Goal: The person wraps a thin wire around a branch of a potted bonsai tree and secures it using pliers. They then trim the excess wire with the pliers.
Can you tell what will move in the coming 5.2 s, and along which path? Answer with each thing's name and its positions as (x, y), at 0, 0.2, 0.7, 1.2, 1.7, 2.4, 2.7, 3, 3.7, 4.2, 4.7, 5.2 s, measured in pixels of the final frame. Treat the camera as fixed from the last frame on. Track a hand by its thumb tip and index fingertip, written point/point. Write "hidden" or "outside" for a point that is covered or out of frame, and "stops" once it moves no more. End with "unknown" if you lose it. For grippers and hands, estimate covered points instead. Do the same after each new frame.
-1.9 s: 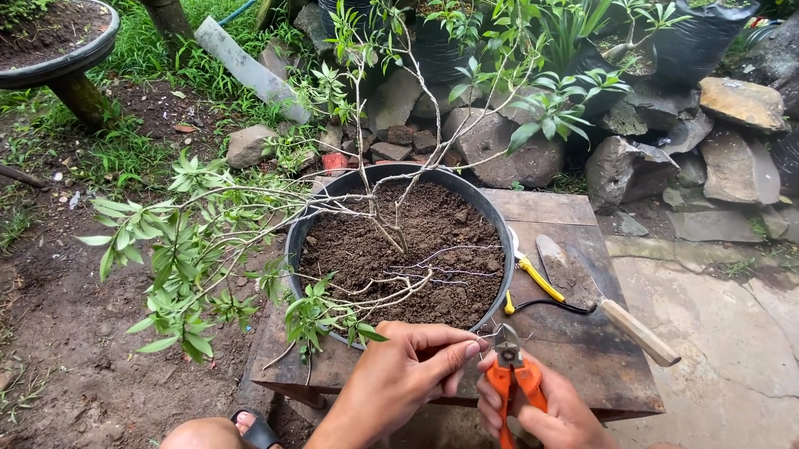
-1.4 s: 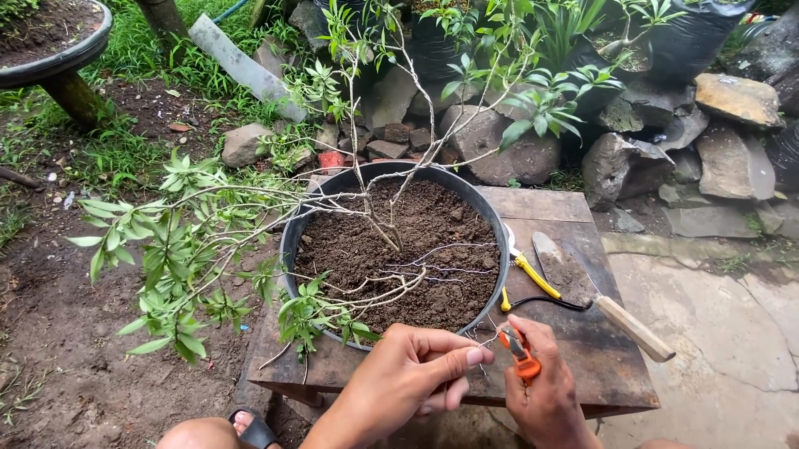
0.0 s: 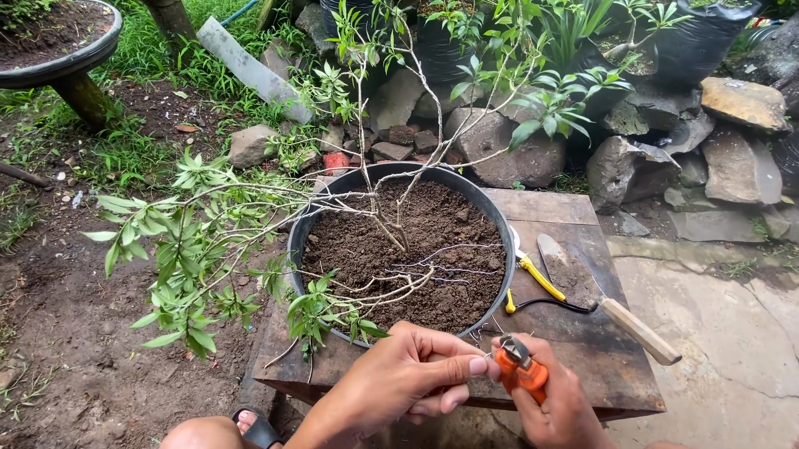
orange-handled pliers: (521, 367) (521, 376) (511, 364) (514, 360) (529, 351) (498, 368) (501, 366) (507, 361) (501, 367) (503, 361) (498, 363) (499, 377)
thin silver wire: (492, 352) (495, 351) (486, 345) (488, 343) (491, 337) (482, 337) (484, 336) (485, 338) (480, 340) (479, 339) (481, 333) (483, 330)
left hand: (483, 363)/(497, 376) (483, 361)/(498, 374) (483, 356)/(499, 370) (482, 357)/(494, 370) (472, 357)/(477, 359) (472, 347)/(470, 375) (472, 350)/(468, 385) (479, 354)/(472, 396) (478, 350)/(484, 377) (472, 358)/(476, 354) (471, 350)/(472, 340) (466, 348)/(473, 343)
right hand: (515, 381)/(500, 343) (516, 392)/(490, 369) (501, 376)/(504, 334) (509, 370)/(509, 332) (522, 373)/(523, 323) (497, 383)/(488, 341) (501, 370)/(499, 334) (511, 361)/(514, 331) (495, 380)/(487, 341) (500, 379)/(494, 335) (494, 377)/(491, 336) (501, 397)/(481, 363)

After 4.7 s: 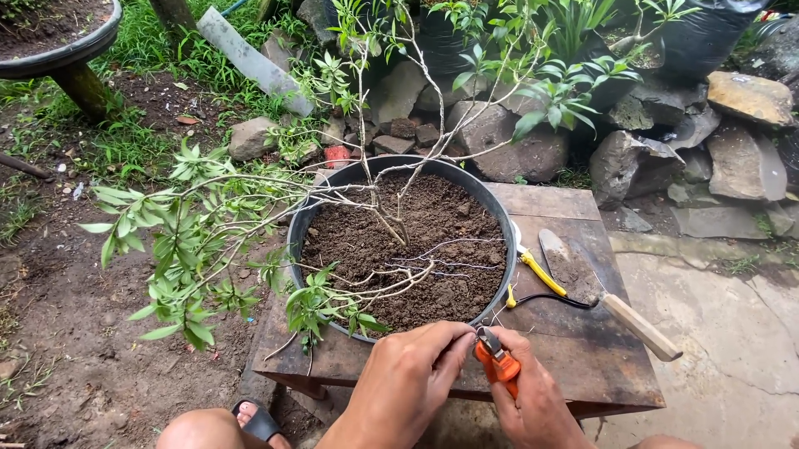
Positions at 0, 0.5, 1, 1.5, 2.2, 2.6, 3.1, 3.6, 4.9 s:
orange-handled pliers: (497, 358) (499, 372) (499, 377) (505, 362) (514, 356) (480, 375) (511, 358) (511, 358) (502, 369)
thin silver wire: (481, 328) (483, 324) (478, 321) (494, 315) (494, 318) (480, 311) (518, 356) (515, 357) (483, 344)
left hand: (470, 344)/(471, 335) (465, 343)/(473, 338) (445, 332)/(469, 333) (477, 341)/(482, 325) (479, 343)/(483, 316) (471, 335)/(469, 314) (490, 354)/(485, 372) (488, 354)/(482, 373) (481, 352)/(473, 367)
right hand: (493, 372)/(490, 330) (500, 391)/(480, 358) (498, 416)/(474, 379) (501, 387)/(484, 364) (503, 366)/(515, 326) (467, 396)/(470, 349) (506, 357)/(514, 322) (505, 354)/(519, 326) (495, 374)/(498, 340)

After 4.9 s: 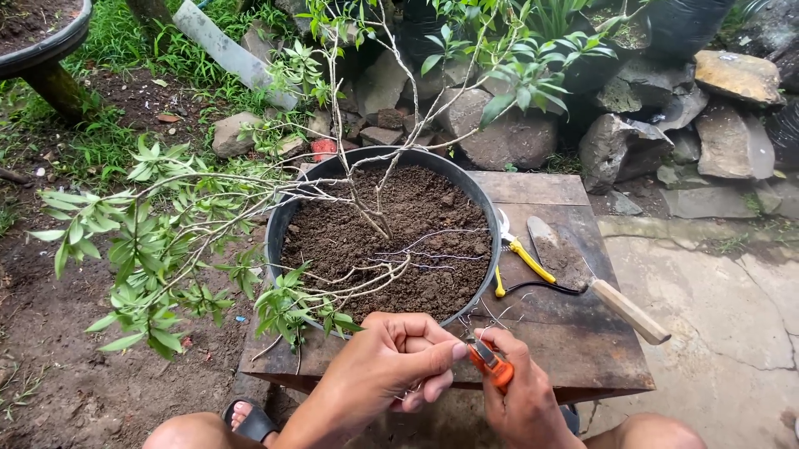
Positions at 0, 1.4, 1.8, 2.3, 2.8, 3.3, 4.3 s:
thin silver wire: (469, 338) (465, 335) (472, 330) (490, 333) (474, 343) (479, 340) (495, 335)
left hand: (465, 348)/(457, 363) (456, 359)/(457, 362) (460, 359)/(452, 359) (466, 364)/(459, 366) (471, 368)/(464, 373) (475, 373)/(464, 393) (470, 375)/(446, 398)
right hand: (484, 366)/(486, 333) (489, 388)/(474, 349) (484, 376)/(482, 335) (487, 377)/(487, 338) (485, 378)/(483, 343) (487, 377)/(487, 340) (488, 381)/(482, 349)

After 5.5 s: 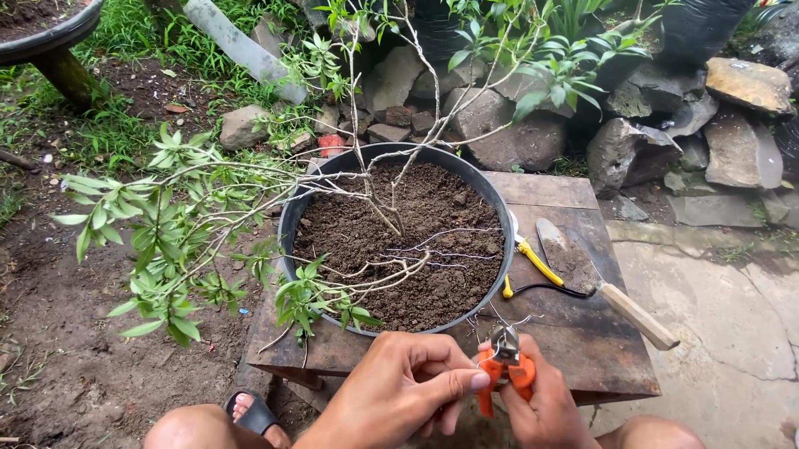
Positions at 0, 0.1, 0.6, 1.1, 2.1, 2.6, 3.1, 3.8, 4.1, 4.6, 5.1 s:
orange-handled pliers: (506, 364) (509, 374) (483, 341) (513, 350) (507, 330) (506, 329) (507, 329) (510, 315) (514, 315) stops
thin silver wire: (499, 327) (500, 324) (474, 277) (463, 257) (427, 247) (455, 258) (464, 259) (455, 254) (465, 256) (471, 268) (485, 286)
left hand: (488, 377)/(470, 401) (486, 377)/(468, 402) (447, 329)/(457, 338) (438, 308)/(450, 310) (436, 309)/(447, 297) (441, 311)/(454, 310) (439, 310)/(455, 308) (443, 305)/(456, 300) (452, 298)/(464, 298) (459, 304)/(469, 303) (467, 311)/(478, 310)
right hand: (503, 376)/(484, 355) (500, 385)/(483, 367) (487, 357)/(465, 329) (501, 350)/(505, 362) (508, 346)/(499, 338) (507, 341)/(493, 336) (509, 345)/(496, 342) (518, 332)/(491, 307) (525, 333)/(499, 294) (528, 330)/(506, 291) (536, 334)/(507, 288)

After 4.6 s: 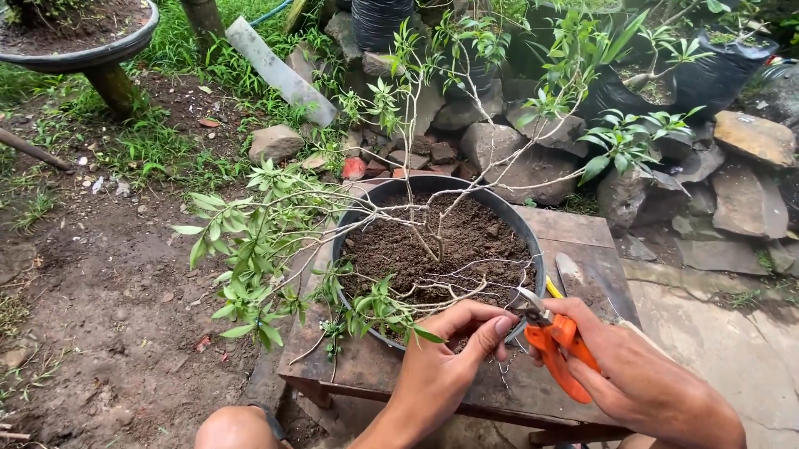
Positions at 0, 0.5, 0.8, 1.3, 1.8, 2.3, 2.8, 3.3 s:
thin silver wire: (518, 292) (530, 309) (530, 298) (519, 288) (519, 293) (516, 291) (516, 315) (515, 318)
left hand: (507, 324)/(514, 324) (513, 331)/(521, 331) (513, 330)/(519, 328) (505, 325)/(511, 323) (514, 335)/(521, 320) (509, 333)/(513, 327) (512, 346)/(514, 331) (514, 348)/(515, 331)
right hand: (559, 354)/(538, 316) (566, 359)/(539, 314) (564, 360)/(539, 312) (551, 357)/(526, 318) (553, 356)/(530, 313) (551, 358)/(527, 313) (541, 363)/(518, 321) (544, 363)/(519, 323)

